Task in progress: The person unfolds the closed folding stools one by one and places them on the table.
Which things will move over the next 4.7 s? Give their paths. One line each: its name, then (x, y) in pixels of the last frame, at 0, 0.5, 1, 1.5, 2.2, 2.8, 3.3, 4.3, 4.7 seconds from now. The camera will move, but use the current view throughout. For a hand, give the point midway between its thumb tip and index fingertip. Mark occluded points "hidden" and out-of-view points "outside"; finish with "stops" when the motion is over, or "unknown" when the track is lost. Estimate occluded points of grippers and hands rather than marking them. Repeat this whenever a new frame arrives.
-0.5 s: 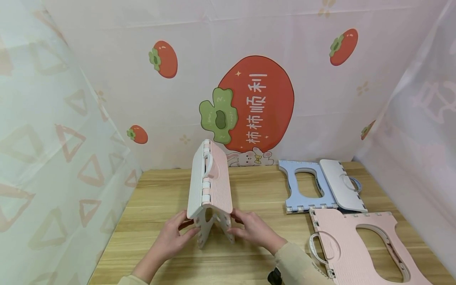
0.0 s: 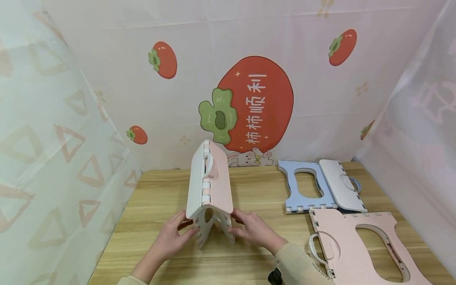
left hand: (194, 222) (193, 222) (191, 222) (190, 222) (188, 222) (187, 222) stops

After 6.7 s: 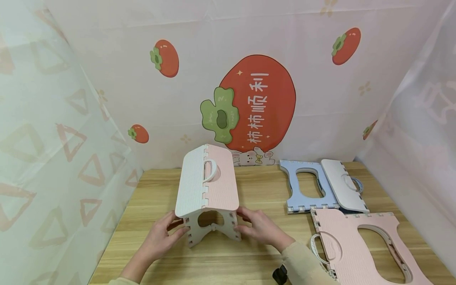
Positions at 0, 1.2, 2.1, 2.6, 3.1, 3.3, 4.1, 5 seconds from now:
left hand: (184, 223) (184, 223) (164, 188) (185, 177) (196, 179) unknown
right hand: (229, 220) (230, 220) (245, 188) (228, 177) (217, 180) (216, 180) (215, 184) unknown

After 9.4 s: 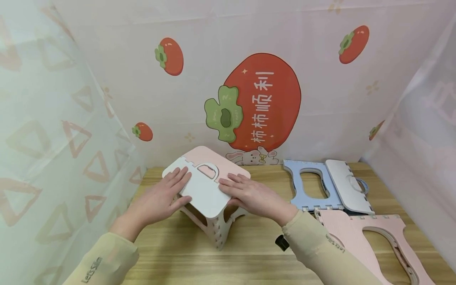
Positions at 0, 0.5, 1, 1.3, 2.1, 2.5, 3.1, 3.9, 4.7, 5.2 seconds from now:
pink and white folding stool: (208, 192) (207, 192) (205, 192) (203, 190) (201, 185) (199, 184) (197, 181) (196, 181) (194, 180) (185, 178)
left hand: (186, 187) (187, 192) (187, 193) (188, 191) (189, 186) (189, 184) (190, 182) (190, 180) (186, 180) (177, 178)
right hand: (220, 197) (223, 196) (221, 200) (221, 198) (224, 190) (224, 188) (224, 182) (225, 180) (232, 192) (245, 197)

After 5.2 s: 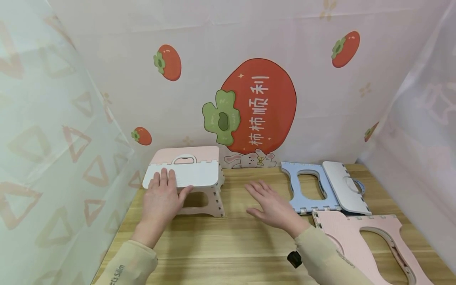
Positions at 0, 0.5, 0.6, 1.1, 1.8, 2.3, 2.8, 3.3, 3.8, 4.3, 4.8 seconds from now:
pink and white folding stool: (184, 180) (176, 179) (175, 179) (170, 177) (163, 178) stops
blue and white folding stool: (326, 188) (326, 188) (326, 188) (326, 188) (326, 188) (325, 188) (325, 188) (319, 189) (312, 189) (303, 190) (293, 190)
left hand: (175, 180) (168, 178) (167, 177) (161, 177) (154, 177) (151, 177) (150, 177) (148, 177) (149, 179) (163, 181) (186, 184)
right hand: (243, 199) (263, 200) (266, 200) (285, 199) (312, 200) (325, 198) (324, 201) (317, 204) (309, 205) (303, 206) (294, 208)

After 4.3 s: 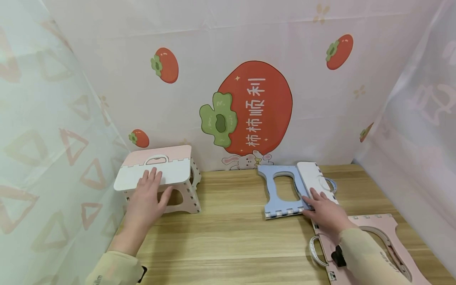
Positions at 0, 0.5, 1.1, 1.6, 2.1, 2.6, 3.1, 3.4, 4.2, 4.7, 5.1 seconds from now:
blue and white folding stool: (299, 190) (290, 191) (280, 193) (273, 193) (270, 193) (270, 194) (269, 194) (269, 194) (264, 197) stops
left hand: (161, 182) (184, 185) (214, 199) (240, 212) (252, 213) (260, 211) (263, 216) (259, 216) (251, 218) (248, 220) (248, 220)
right hand: (300, 206) (291, 208) (283, 211) (276, 212) (275, 215) (273, 213) (283, 198) (289, 194) (302, 192) (300, 195) (295, 199)

